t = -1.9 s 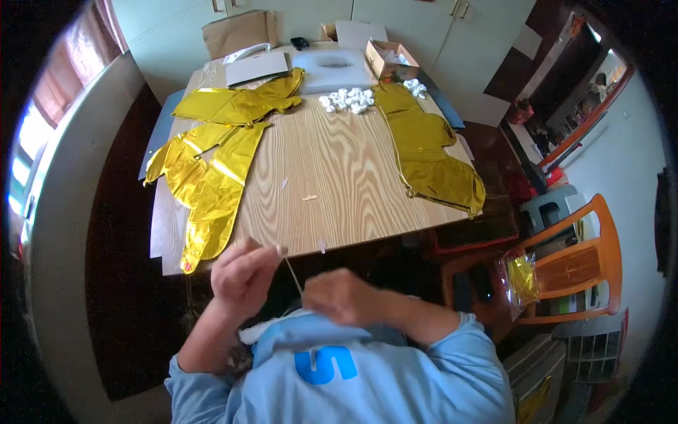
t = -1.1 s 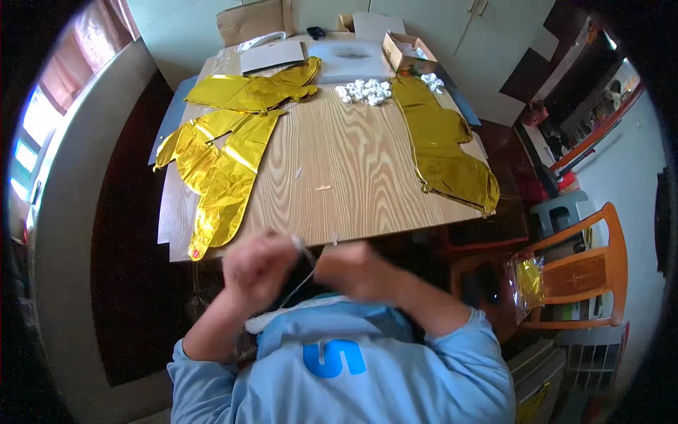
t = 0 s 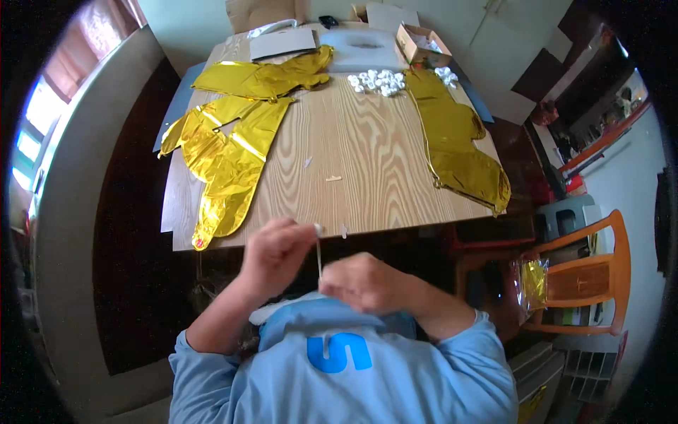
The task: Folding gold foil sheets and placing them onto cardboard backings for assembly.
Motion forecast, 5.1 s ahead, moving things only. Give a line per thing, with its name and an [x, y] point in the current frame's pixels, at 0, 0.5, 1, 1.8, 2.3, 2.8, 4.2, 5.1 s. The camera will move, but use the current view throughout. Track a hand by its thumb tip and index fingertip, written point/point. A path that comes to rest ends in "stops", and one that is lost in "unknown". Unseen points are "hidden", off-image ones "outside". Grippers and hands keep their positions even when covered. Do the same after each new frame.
white ribbon roll: [317, 230] [309, 225] [336, 262] [338, 257] [341, 253] [339, 247] [339, 251] [353, 169]
left hand: [310, 241]/[317, 232] [306, 240]/[310, 229] [324, 271]/[335, 266] [328, 266]/[337, 260] [331, 264]/[339, 255] [331, 255]/[339, 249] [335, 257]/[339, 256] [315, 205]/[328, 196]
right hand: [326, 291]/[330, 290] [330, 274]/[333, 272] [343, 244]/[348, 248] [335, 240]/[342, 238] [341, 245]/[342, 244] [332, 235]/[341, 239] [346, 236]/[353, 247] [356, 171]/[356, 173]

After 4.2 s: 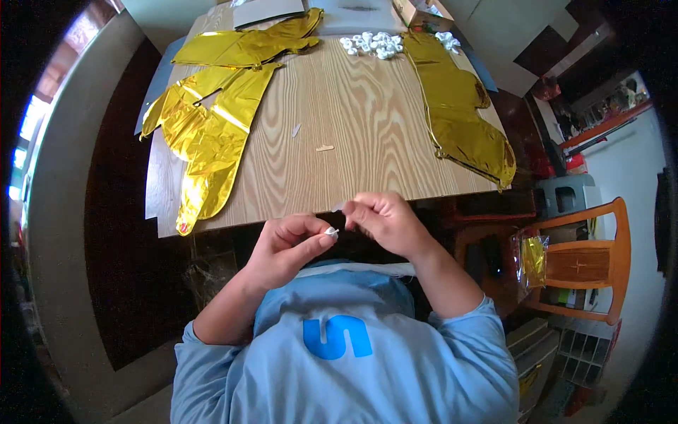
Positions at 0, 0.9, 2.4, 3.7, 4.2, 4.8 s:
white ribbon roll: [332, 232] [347, 139] [362, 58] stops
left hand: [328, 239]/[333, 237] [305, 181]/[320, 169] [309, 247]/[311, 230] [200, 184]/[200, 182] [186, 151]/[187, 166] [172, 143]/[174, 137]
right hand: [340, 214]/[348, 225] [351, 140]/[352, 143] [336, 176]/[327, 149] [248, 132]/[249, 125] [222, 205]/[211, 182] [249, 134]/[258, 119]

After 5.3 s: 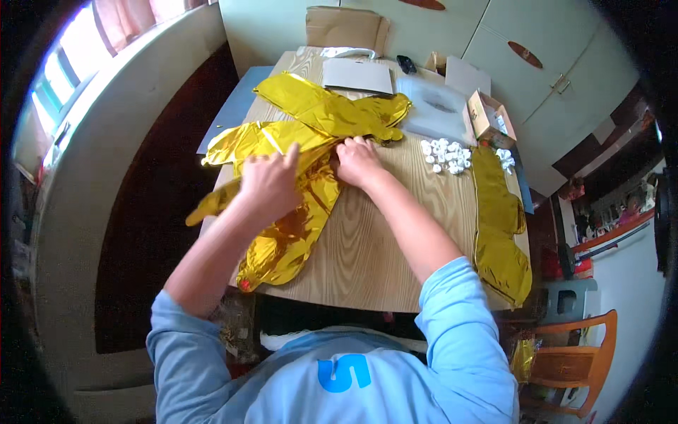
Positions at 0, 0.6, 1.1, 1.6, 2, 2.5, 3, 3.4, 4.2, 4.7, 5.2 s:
gold foil letter A balloon: [284, 159] [284, 154] [237, 131] [160, 164] [345, 223] [404, 225] [395, 243] [424, 246] [361, 246] stops
folded gold foil balloon: [499, 225] [499, 225] [499, 225] [499, 225] [499, 225] [499, 225] [499, 225] [499, 225] [491, 226] [497, 209] [584, 308]
left hand: [295, 198]/[288, 145] [279, 165]/[267, 170] [204, 125]/[207, 136] [159, 115]/[155, 125] [369, 248]/[364, 231] [352, 253]/[352, 217] [363, 261]/[375, 227] [369, 255]/[385, 219] [446, 209]/[451, 197] [481, 203]/[471, 175] [480, 214]/[472, 171]
right hand: [343, 160]/[342, 154] [342, 133]/[348, 137] [336, 158]/[343, 152] [354, 160]/[352, 153] [401, 170]/[402, 166] [429, 150]/[429, 145] [399, 261]/[408, 231] [488, 177]/[491, 180] [477, 180]/[479, 183] [513, 189]/[513, 187] [603, 324]/[604, 318]

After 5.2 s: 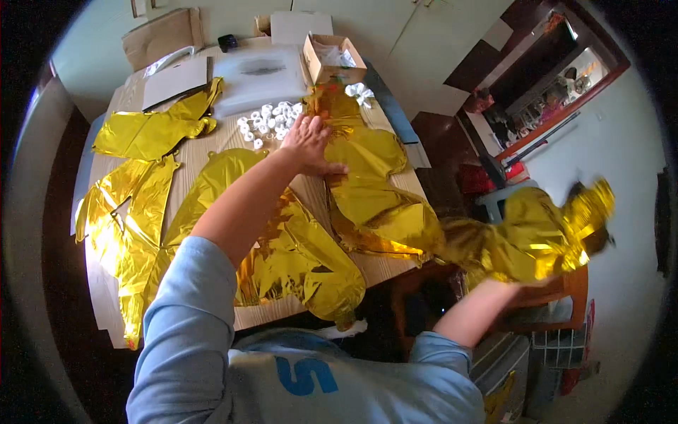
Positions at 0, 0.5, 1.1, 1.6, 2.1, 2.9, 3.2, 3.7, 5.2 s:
folded gold foil balloon: [530, 235] [525, 245] [263, 214] [262, 233] [263, 240] stops
left hand: [346, 171]/[327, 125] [325, 129]/[312, 105] [196, 255]/[191, 228] [191, 251]/[189, 225] [135, 275]/[131, 250] [127, 298]/[124, 277] [124, 302]/[120, 280] [152, 311]/[149, 293] [195, 141]/[197, 135]
right hand: [562, 252]/[561, 243] [543, 226]/[547, 218] [223, 162]/[235, 156] [249, 233]/[249, 199] [411, 323]/[422, 316] [405, 316]/[428, 303] [418, 311]/[428, 306] [348, 225]/[350, 211] [210, 133]/[211, 119]

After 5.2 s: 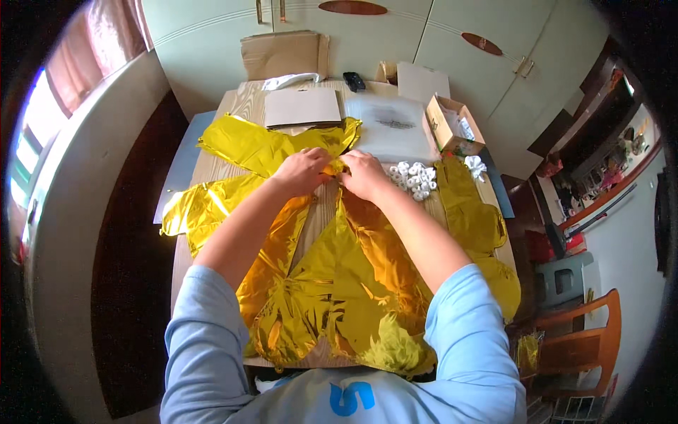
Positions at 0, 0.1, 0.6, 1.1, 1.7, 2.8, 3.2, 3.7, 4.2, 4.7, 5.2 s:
folded gold foil balloon: [273, 145] [273, 145] [278, 145] [277, 145] [280, 146] [279, 145] [292, 141] [220, 84] [252, 70] [383, 115] [386, 323]
left hand: [321, 175]/[323, 169] [322, 175]/[325, 169] [321, 156]/[316, 156] [316, 159]/[326, 148] [321, 166]/[329, 158] [320, 156]/[321, 133] [290, 117]/[288, 116] [196, 51]/[193, 54] [228, 67]/[233, 52] [334, 311]/[350, 282] [345, 334]/[347, 305]
right hand: [341, 173]/[343, 158] [342, 175]/[341, 161] [343, 164]/[342, 156] [347, 166]/[343, 163] [339, 149]/[334, 145] [338, 165]/[334, 165] [323, 168]/[331, 157] [317, 164]/[329, 140] [313, 98]/[338, 41] [441, 82]/[434, 78] [439, 352]/[434, 341]

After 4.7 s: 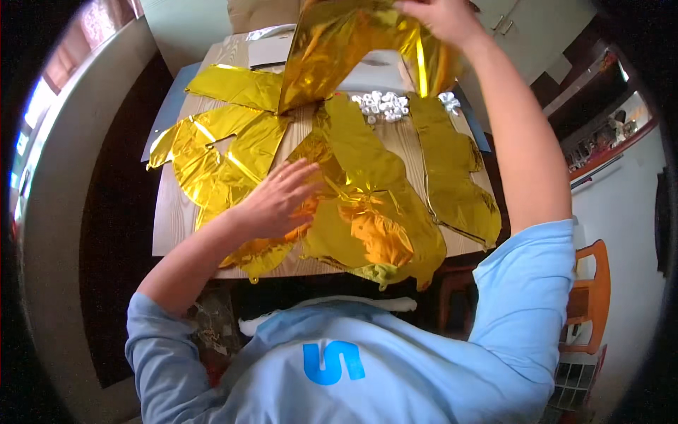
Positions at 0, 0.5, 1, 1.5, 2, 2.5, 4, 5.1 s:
gold foil letter A balloon: [302, 196] [302, 196] [302, 196] [302, 196] [302, 196] [302, 196] [324, 218] [303, 192]
folded gold foil balloon: [355, 37] [360, 199] [358, 200] [355, 202] [366, 207] stops
left hand: [312, 216]/[327, 183] [325, 245]/[326, 214] [304, 224]/[311, 199] [331, 218]/[339, 199] [333, 220]/[341, 200] [348, 223]/[354, 209] [348, 241]/[366, 208] [349, 254]/[373, 228]
right hand: [402, 8]/[397, 6] [417, 237]/[411, 227] [394, 262]/[391, 252] [384, 271]/[379, 261] [413, 295]/[409, 300] [408, 265]/[403, 264] [385, 261]/[408, 240] [428, 253]/[430, 241]

